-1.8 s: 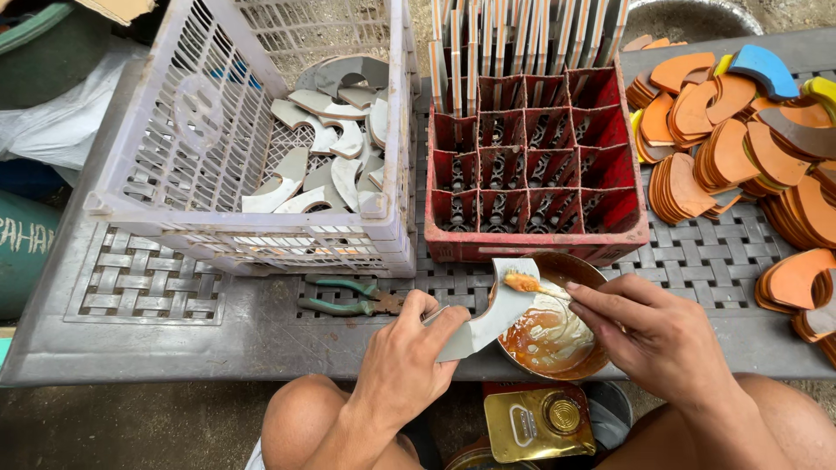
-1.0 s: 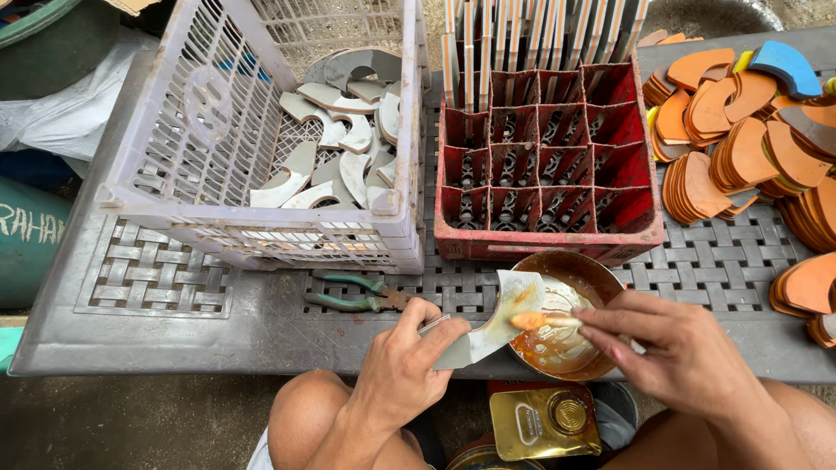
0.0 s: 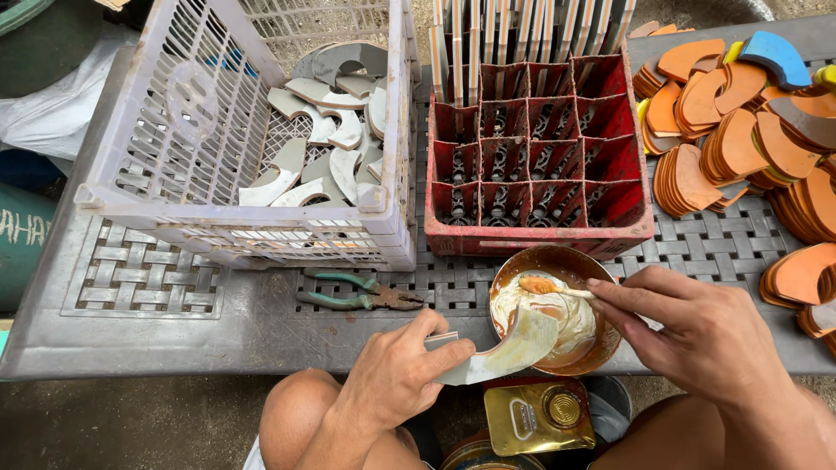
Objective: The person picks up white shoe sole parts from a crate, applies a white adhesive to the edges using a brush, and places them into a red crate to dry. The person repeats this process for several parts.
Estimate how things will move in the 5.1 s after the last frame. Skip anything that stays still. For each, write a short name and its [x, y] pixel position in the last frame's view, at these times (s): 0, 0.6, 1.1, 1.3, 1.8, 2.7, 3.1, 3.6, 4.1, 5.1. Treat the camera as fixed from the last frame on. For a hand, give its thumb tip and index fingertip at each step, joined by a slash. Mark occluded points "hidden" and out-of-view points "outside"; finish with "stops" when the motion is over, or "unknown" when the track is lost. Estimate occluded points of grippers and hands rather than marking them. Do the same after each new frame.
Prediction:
glue-coated toothbrush: [562, 290] [528, 319] [492, 339] [507, 334] [498, 327] [503, 348] [534, 289] [554, 280] [557, 322] [707, 215]
curved white-grey sole part: [507, 355] [487, 331] [476, 309] [479, 310] [482, 311] [463, 311] [476, 320] [495, 336] [491, 333] [494, 37]
left hand: [435, 377]/[469, 347] [436, 360]/[454, 324] [438, 349]/[444, 311] [438, 348]/[442, 309] [430, 349]/[440, 310] [426, 343]/[428, 309] [429, 350]/[436, 320] [431, 362]/[448, 332] [431, 365]/[447, 334] [478, 31]/outside
right hand: [614, 320]/[603, 295] [575, 346]/[560, 319] [536, 362]/[520, 330] [541, 357]/[527, 326] [543, 354]/[527, 327] [545, 365]/[530, 341] [566, 315]/[559, 290] [590, 313]/[580, 284] [603, 324]/[598, 296] [725, 254]/[728, 240]

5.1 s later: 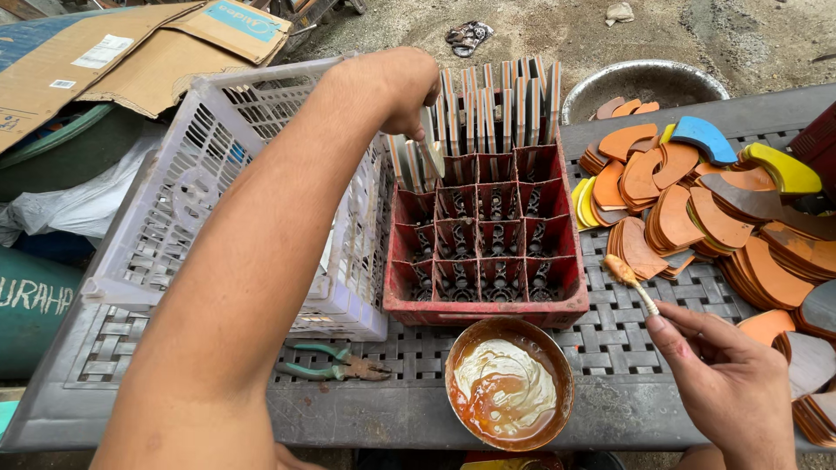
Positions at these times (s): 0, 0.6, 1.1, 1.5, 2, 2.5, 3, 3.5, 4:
glue-coated toothbrush: [637, 287] [621, 303] [617, 310] [618, 311] [618, 324] [600, 325] [569, 329] [556, 343] [552, 349]
curved white-grey sole part: [432, 146] [440, 164] hidden hidden hidden hidden hidden hidden hidden
curved white-grey sole part: hidden hidden hidden hidden [332, 209] [310, 204] outside [416, 386] [352, 400]
left hand: [417, 144]/[423, 109] [428, 156]/[441, 149] [431, 163]/[456, 133] [393, 77]/[382, 57] [313, 231]/[305, 223] [323, 200]/[311, 194] [379, 414]/[359, 414] [414, 448]/[394, 380] [358, 461]/[349, 420]
right hand: [655, 325]/[662, 310] [638, 335]/[642, 314] [640, 347]/[641, 331] [642, 339]/[647, 330] [640, 352]/[643, 336] [621, 348]/[621, 331] [590, 357]/[592, 334] [579, 372]/[580, 344] [577, 376]/[577, 350]

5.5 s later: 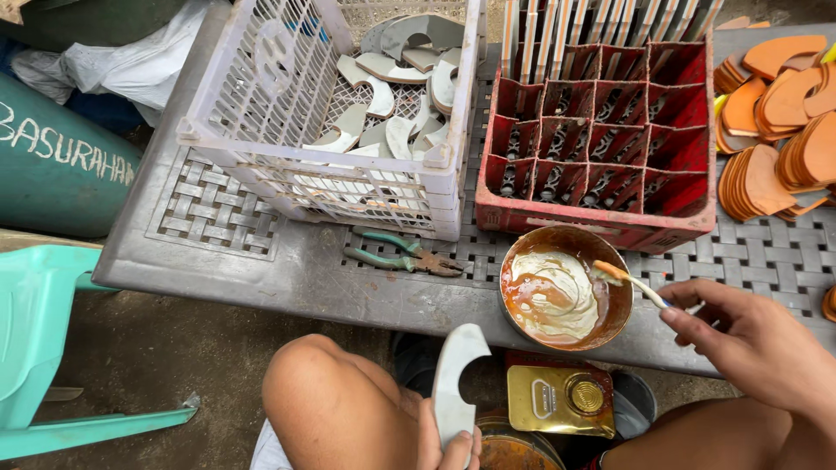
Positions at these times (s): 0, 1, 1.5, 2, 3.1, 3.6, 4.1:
glue-coated toothbrush: [635, 282] [595, 295] [570, 350] hidden [593, 231] [551, 248] [561, 233]
curved white-grey sole part: [451, 381] [470, 370] [498, 382] [486, 253] [497, 255] [490, 248] [499, 257]
left hand: [456, 420]/[443, 382] [480, 414]/[476, 382] [503, 418]/[500, 392] [483, 306]/[489, 285] [505, 306]/[506, 292] [504, 307]/[504, 295] [512, 316]/[509, 299]
right hand: [674, 322]/[667, 309] [634, 320]/[628, 306] [605, 387]/[594, 361] unknown

